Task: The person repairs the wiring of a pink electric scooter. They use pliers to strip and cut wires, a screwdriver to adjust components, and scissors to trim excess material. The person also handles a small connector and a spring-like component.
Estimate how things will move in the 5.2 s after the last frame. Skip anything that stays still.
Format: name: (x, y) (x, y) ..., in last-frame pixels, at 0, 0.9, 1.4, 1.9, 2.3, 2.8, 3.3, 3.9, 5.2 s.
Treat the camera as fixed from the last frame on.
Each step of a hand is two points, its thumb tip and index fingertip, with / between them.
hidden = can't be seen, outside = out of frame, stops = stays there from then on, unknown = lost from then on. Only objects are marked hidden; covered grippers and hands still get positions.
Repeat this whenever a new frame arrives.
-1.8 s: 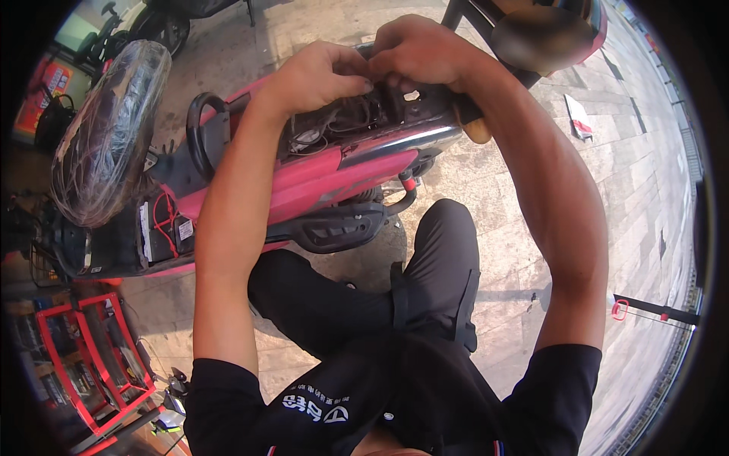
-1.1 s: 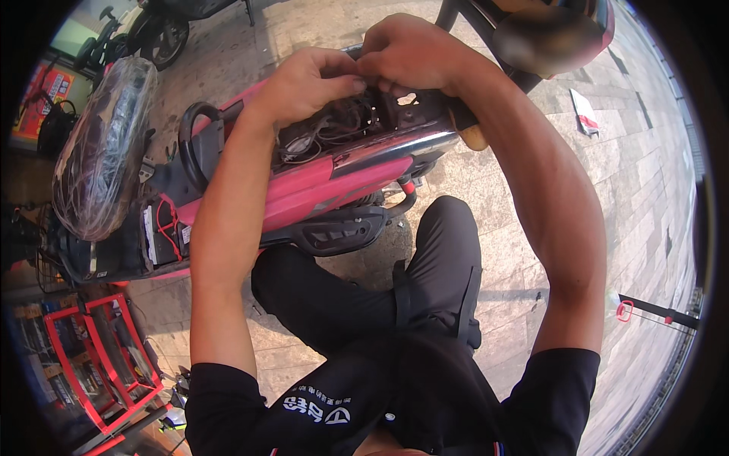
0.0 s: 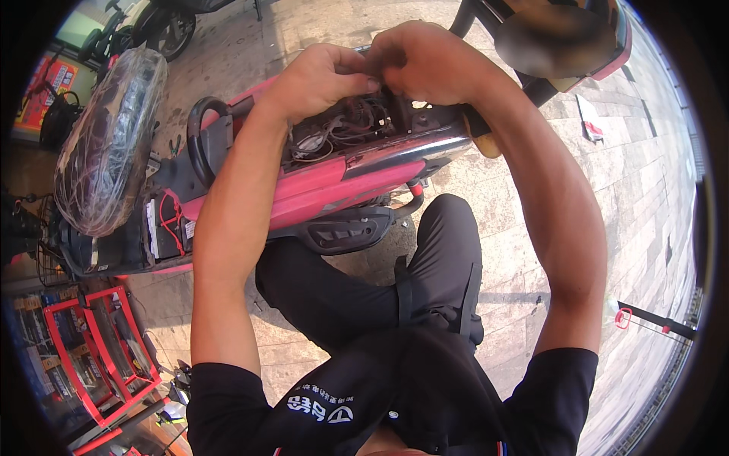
left hand: (375, 85)/(379, 75) (370, 82)/(375, 76) (372, 83)/(376, 75) (379, 93)/(382, 84) (375, 80)/(377, 74) (368, 70)/(367, 67) (366, 68)/(365, 69) (365, 67)/(366, 70) (371, 66)/(371, 65)
right hand: (391, 73)/(376, 68) (389, 70)/(385, 72) (397, 71)/(389, 62) (390, 70)/(385, 64) (385, 56)/(385, 49) (373, 86)/(380, 79) (376, 85)/(377, 79) (376, 84)/(371, 83) (374, 68)/(382, 63)

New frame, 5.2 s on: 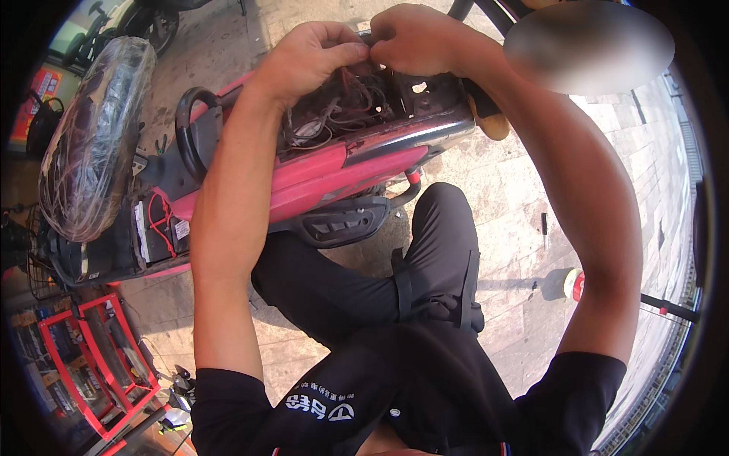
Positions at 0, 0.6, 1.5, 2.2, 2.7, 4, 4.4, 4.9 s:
tangled bundle of scooter wires: (350, 97) (354, 103) (348, 95) (350, 92) (346, 95) (341, 105) (338, 112) (338, 110)
left hand: (367, 51)/(367, 51) (373, 56)/(374, 57) (332, 49)/(355, 37) (353, 42)/(364, 49) (355, 55)/(360, 54) (338, 65)/(350, 51) (348, 76)/(354, 70) (348, 75)/(359, 74)
right hand: (371, 53)/(378, 48) (514, 222)/(512, 211) (399, 65)/(389, 53) (402, 60)/(402, 59) (399, 61)/(400, 57) (369, 64)/(331, 46) (363, 55)/(366, 48) (358, 66)/(351, 55)

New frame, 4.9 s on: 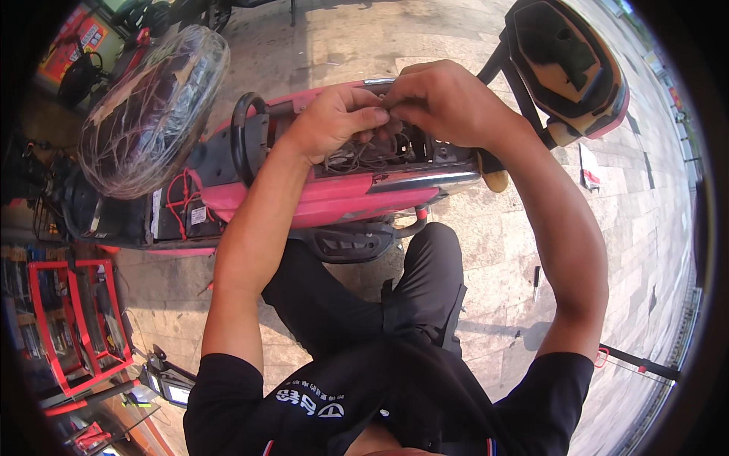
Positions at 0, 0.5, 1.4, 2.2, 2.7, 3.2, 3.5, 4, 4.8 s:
tangled bundle of scooter wires: (372, 144) (371, 143) (374, 135) (379, 135) (376, 136) (372, 133) (374, 133) (363, 130) (353, 129)
left hand: (386, 115)/(395, 116) (383, 116)/(390, 114) (368, 105)/(379, 105) (348, 113)/(354, 114) (349, 106)/(358, 104) (344, 98)/(354, 99) (338, 102)/(349, 103) (344, 85)/(349, 84) (326, 83)/(332, 84)
right hand: (397, 111)/(393, 100) (394, 86)/(398, 80) (431, 99)/(420, 93) (421, 110)/(431, 104) (426, 111)/(426, 105) (432, 107)/(431, 97) (439, 103)/(433, 86) (432, 134)/(416, 116) (403, 140)/(397, 129)

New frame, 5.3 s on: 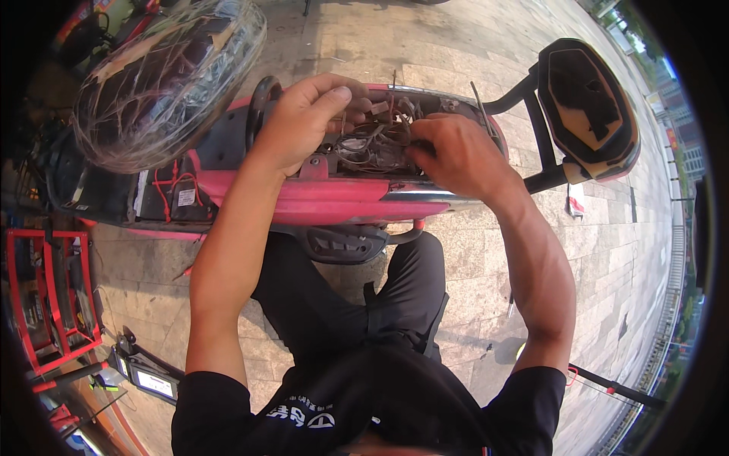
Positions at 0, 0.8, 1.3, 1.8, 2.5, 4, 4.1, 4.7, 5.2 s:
small white wire connector: hidden hidden hidden hidden hidden hidden (418, 133) (397, 192) (380, 175)
left hand: (347, 97)/(363, 90) (339, 129)/(338, 123) (313, 132)/(314, 123) (300, 141)/(302, 138) (302, 155)/(306, 149) (308, 147)/(311, 140) (306, 145)/(310, 139) (329, 174)/(306, 161) (376, 181)/(375, 171)
right hand: (416, 154)/(415, 144) (424, 186)/(422, 171) (423, 213)/(425, 202) (418, 221)/(420, 208) (422, 103)/(404, 96) (436, 148)/(432, 137) (443, 147)/(436, 137) (414, 202)/(407, 182) (417, 215)/(415, 173)

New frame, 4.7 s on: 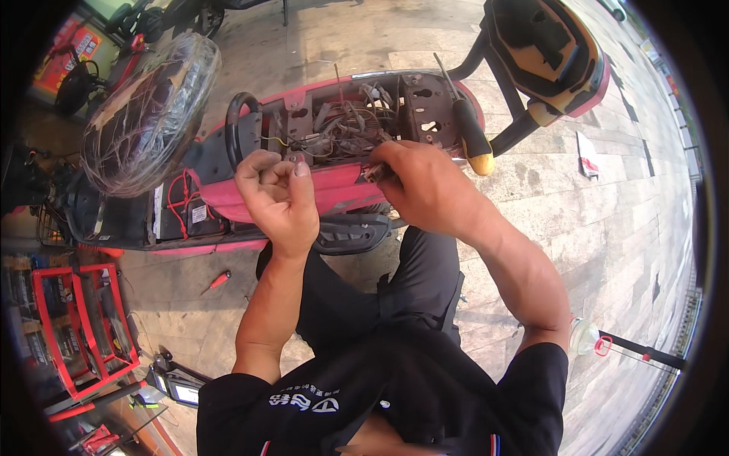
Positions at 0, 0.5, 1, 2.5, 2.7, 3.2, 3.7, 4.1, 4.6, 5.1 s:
small white wire connector: (372, 173) (355, 160) (346, 160) (377, 169) (377, 170) (368, 168) (368, 168) (370, 167) (387, 176) (387, 175)
left hand: (302, 167)/(279, 160) (351, 166)/(352, 157) (331, 155)/(341, 153) (377, 182)/(375, 160) (378, 183)/(375, 161) (363, 176)/(359, 167) (350, 174)/(354, 162) (369, 182)/(367, 161) (385, 188)/(389, 165) (388, 192)/(381, 165)
right hand: (391, 179)/(381, 162) (396, 192)/(386, 151) (418, 234)/(412, 218) (390, 173)/(388, 155) (390, 175)/(388, 158) (383, 178)/(387, 158) (379, 178)/(391, 171) (384, 177)/(391, 160) (394, 179)/(393, 163) (393, 181)/(396, 166)

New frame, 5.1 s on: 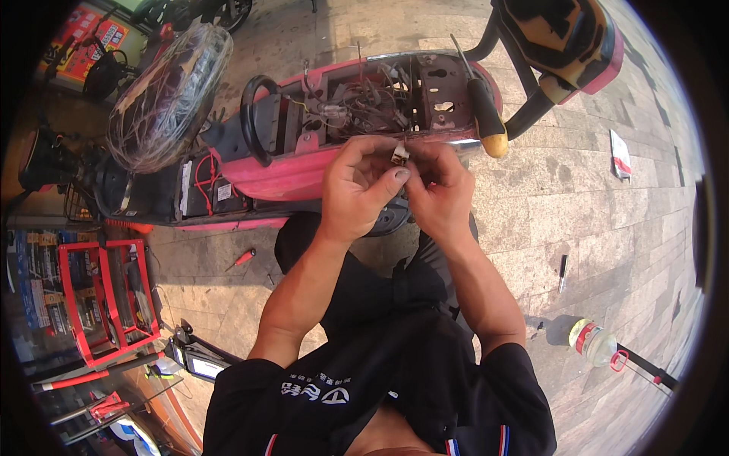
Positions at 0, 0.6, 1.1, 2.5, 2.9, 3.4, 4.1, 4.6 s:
small white wire connector: (400, 155) (382, 157) (365, 143) (372, 142) (362, 145) (326, 135) (341, 142) hidden
left hand: (399, 172)/(393, 144) (375, 168)/(371, 151) (354, 148)/(358, 142) (357, 138)/(370, 139) (347, 134)/(361, 140) (315, 121)/(329, 129) (325, 129)/(338, 136) (365, 127)/(378, 133)
right hand: (406, 162)/(410, 147) (392, 179)/(394, 160) (410, 161)/(408, 140) (391, 143)/(396, 142) (447, 232)/(449, 223) (472, 284)/(476, 286) (459, 289)/(470, 284) (471, 259)/(479, 256)

